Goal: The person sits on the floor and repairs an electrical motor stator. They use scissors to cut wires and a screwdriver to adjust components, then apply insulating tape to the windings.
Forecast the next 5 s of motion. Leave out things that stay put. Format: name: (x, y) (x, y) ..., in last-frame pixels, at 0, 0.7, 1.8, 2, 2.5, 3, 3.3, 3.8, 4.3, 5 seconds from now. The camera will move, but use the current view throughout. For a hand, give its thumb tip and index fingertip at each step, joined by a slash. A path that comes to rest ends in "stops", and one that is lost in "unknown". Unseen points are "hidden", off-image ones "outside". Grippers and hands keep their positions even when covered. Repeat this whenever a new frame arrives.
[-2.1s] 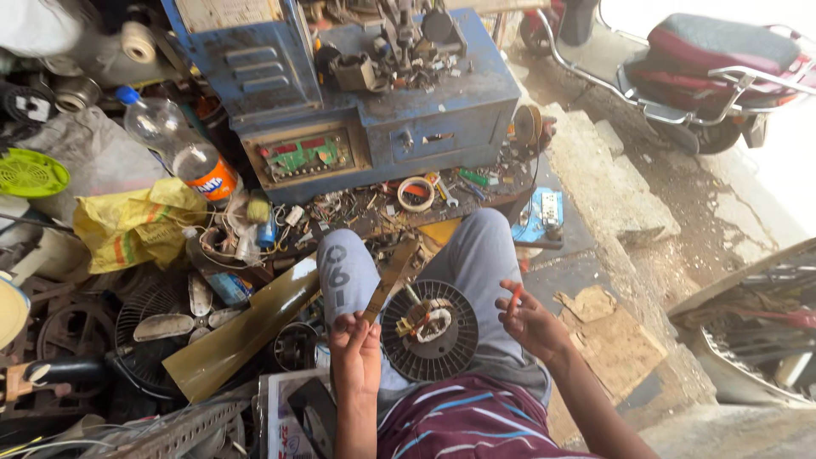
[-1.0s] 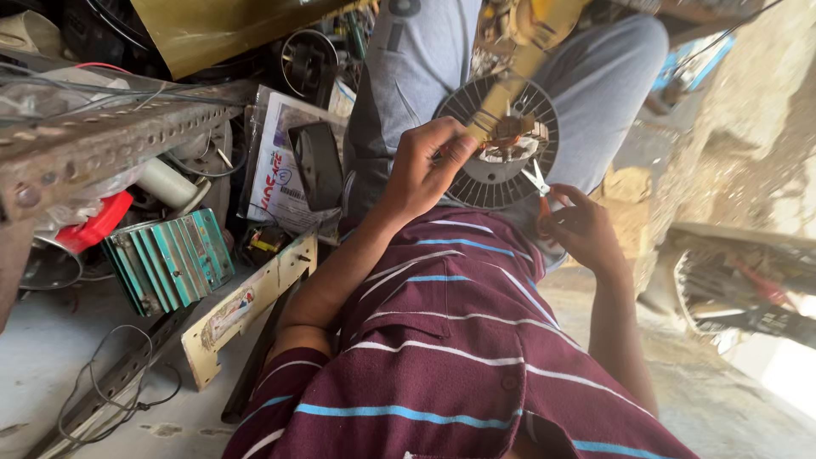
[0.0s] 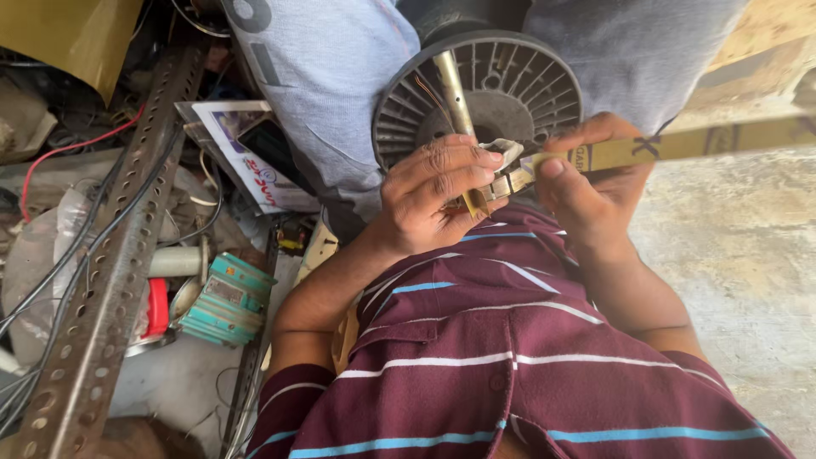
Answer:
yellow-brown insulation paper strip: (663, 147) (657, 147) (655, 130) (657, 129) (656, 125) (654, 120) (626, 142) (586, 115) (649, 145) (586, 176)
motor stator with metal shaft: (495, 172) (493, 178) (484, 182) (486, 185) (481, 187) (479, 178) (465, 169) stops
left hand: (505, 202)/(488, 169) (497, 214)/(465, 189) (484, 215)/(454, 182) (486, 220)/(456, 188) (478, 225)/(451, 189) (476, 218)/(448, 177) (395, 82)/(383, 47) (418, 99)/(404, 74) (395, 96)/(385, 64) (461, 176)/(391, 145)
right hand: (552, 160)/(564, 151) (549, 171)/(555, 169) (550, 157)/(554, 160) (552, 159)/(555, 156) (548, 159)/(551, 158) (560, 145)/(560, 146) (581, 102)/(552, 73) (509, 90)/(492, 63) (566, 100)/(588, 67) (459, 191)/(472, 161)

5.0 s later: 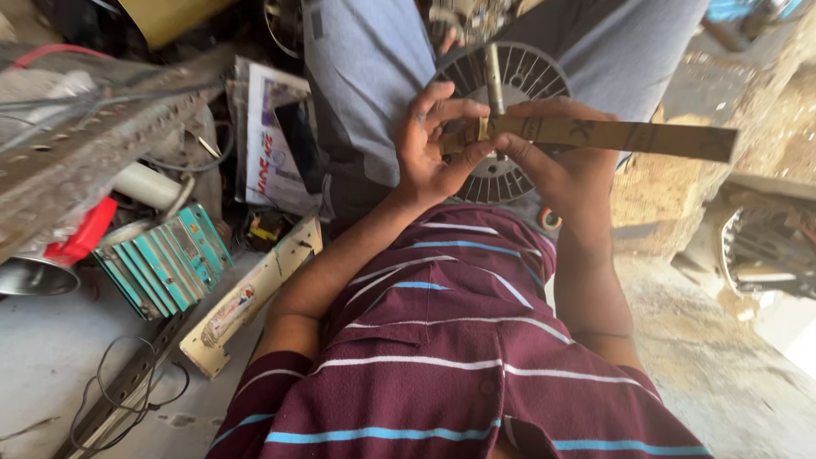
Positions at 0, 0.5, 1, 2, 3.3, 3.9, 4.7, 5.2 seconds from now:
yellow-brown insulation paper strip: (607, 135) (610, 133) (605, 124) (614, 109) (509, 168) (475, 170) (551, 139) (570, 165)
motor stator with metal shaft: (491, 138) (488, 135) (487, 136) (482, 134) (498, 116) stops
left hand: (489, 146)/(449, 87) (488, 150)/(448, 92) (489, 152)/(450, 96) (480, 147)/(443, 94) (498, 176)/(477, 142) (496, 165)/(501, 167) (498, 182)/(490, 169) (495, 182)/(496, 172)
right hand: (498, 138)/(516, 113) (492, 148)/(514, 107) (494, 149)/(512, 110) (492, 146)/(507, 111) (502, 199)/(501, 217) (509, 210)/(533, 163) (596, 170)/(604, 166) (585, 173)/(621, 139)

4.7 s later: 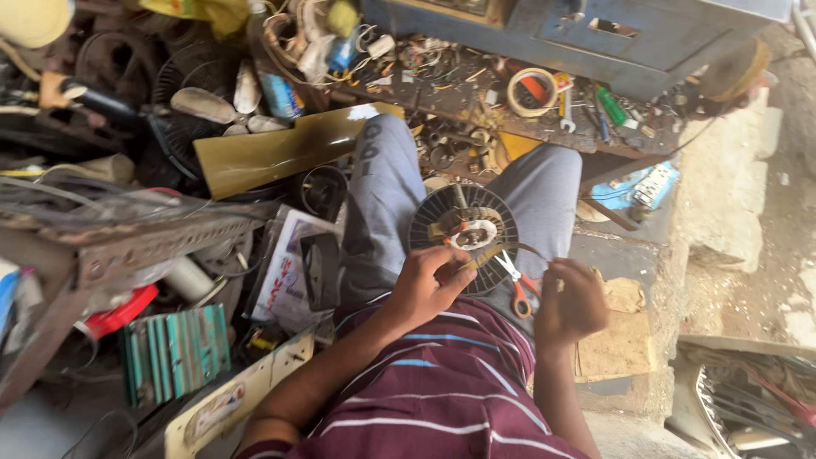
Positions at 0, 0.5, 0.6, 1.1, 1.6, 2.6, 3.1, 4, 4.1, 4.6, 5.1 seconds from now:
yellow-brown insulation paper strip: (510, 246) (527, 265) (527, 271) (500, 270) (506, 269) (507, 275) (479, 288) (454, 281) (450, 283) (451, 274) (454, 282)
orange-handled scissors: (516, 278) (516, 278) (516, 278) (516, 278) (516, 278) (516, 278) (516, 278) (523, 287) (523, 283) (538, 304) (488, 330)
left hand: (475, 276)/(468, 268) (472, 275)/(472, 269) (473, 278)/(473, 269) (475, 277)/(464, 235) (470, 282)/(464, 253) (472, 284)/(466, 257) (484, 299)/(479, 275) (464, 271)/(469, 269) (469, 275)/(471, 272) (478, 274)/(472, 257) (478, 283)/(475, 273)
right hand: (548, 270)/(552, 268) (540, 273)/(561, 252) (557, 286)/(556, 255) (504, 298)/(516, 244) (515, 282)/(529, 251) (508, 280)/(532, 260) (492, 277)/(480, 259) (520, 312)/(526, 288) (524, 310)/(536, 282) (520, 319)/(533, 297) (475, 357)/(482, 333)

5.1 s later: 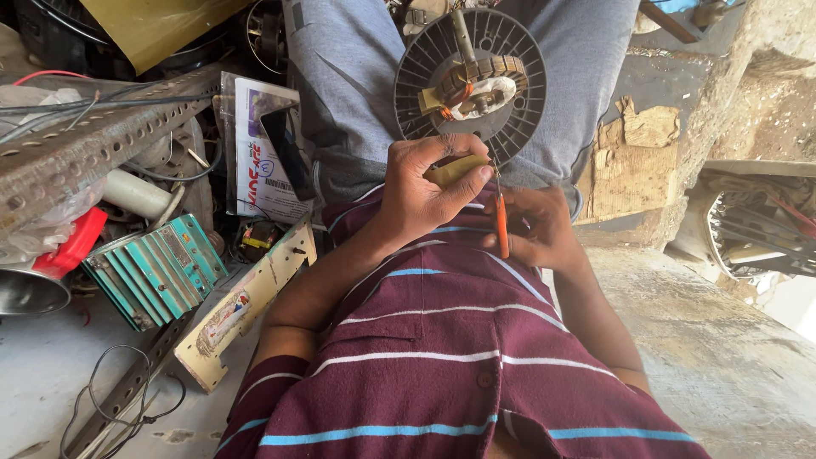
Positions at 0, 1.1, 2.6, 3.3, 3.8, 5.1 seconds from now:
orange-handled scissors: (500, 209) (506, 208) (517, 216) (512, 209) (506, 213) (517, 209)
left hand: (487, 169)/(484, 155) (492, 175)/(487, 161) (491, 181)/(469, 142) (489, 182)/(468, 137) (487, 185)/(462, 127) (483, 189)/(464, 137)
right hand: (485, 242)/(492, 213) (489, 239)/(505, 222) (492, 245)/(509, 216) (488, 229)/(512, 219) (484, 239)/(501, 211) (488, 230)/(512, 219)

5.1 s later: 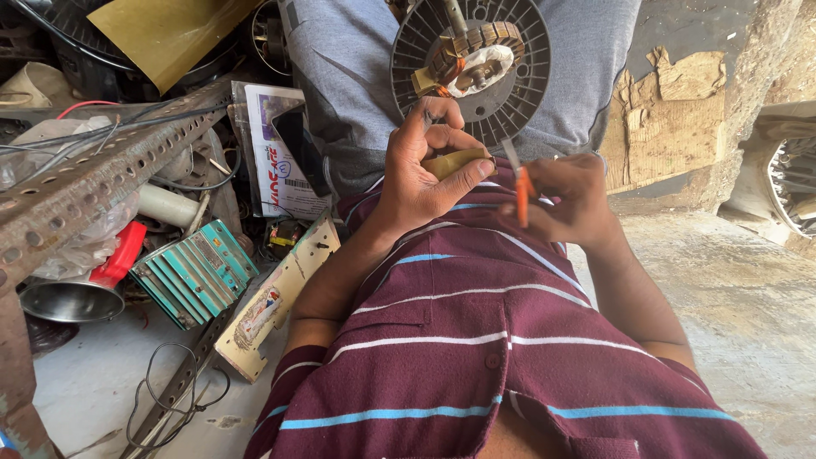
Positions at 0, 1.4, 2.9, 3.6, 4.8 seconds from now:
yellow-brown insulation paper strip: (456, 162) (447, 118) (455, 132) (453, 140) (500, 124)
orange-handled scissors: (522, 181) (528, 94) (509, 106) stops
left hand: (488, 165)/(462, 113) (431, 124)/(445, 108) (484, 131)/(470, 107) (477, 135)/(471, 121) (469, 137)/(443, 104)
right hand: (501, 206)/(525, 193) (510, 116)/(535, 123) (489, 137)/(488, 124) (490, 138)/(491, 131) (539, 113)/(538, 114)

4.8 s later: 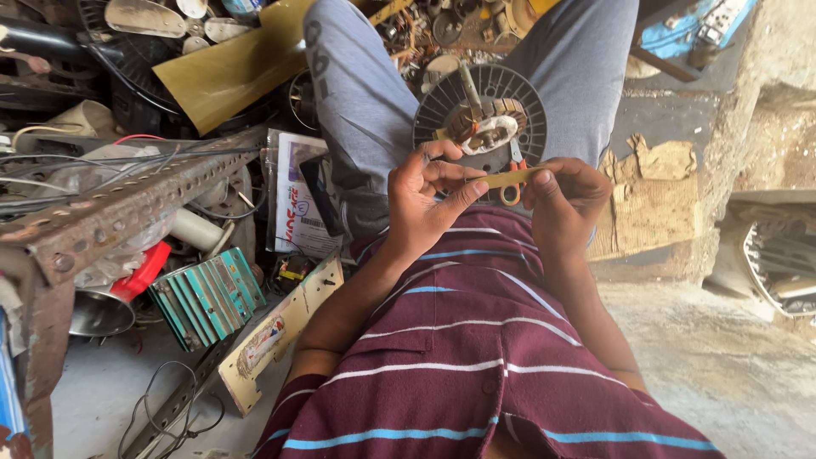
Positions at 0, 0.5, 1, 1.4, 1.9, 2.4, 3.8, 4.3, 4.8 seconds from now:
yellow-brown insulation paper strip: (507, 177) (493, 179) (487, 225) (488, 211) (488, 187) (470, 156) (480, 175) (482, 175) (485, 182)
orange-handled scissors: (516, 166) (516, 166) (516, 166) (516, 166) (526, 166) (526, 232) (507, 232) (513, 232) (511, 227)
left hand: (480, 186)/(459, 156) (504, 207)/(495, 154) (488, 228)/(493, 225) (484, 209)/(487, 209) (484, 186)/(481, 184) (469, 162)/(480, 168) (474, 177)/(483, 179) (474, 176)/(484, 180) (480, 183)/(489, 179)
right hand: (541, 171)/(539, 172) (518, 162)/(507, 160) (492, 187)/(484, 181) (497, 191)/(495, 184) (516, 200)/(534, 158) (522, 273)/(516, 246) (522, 271)/(496, 254) (531, 270)/(501, 251) (527, 264)/(499, 245)

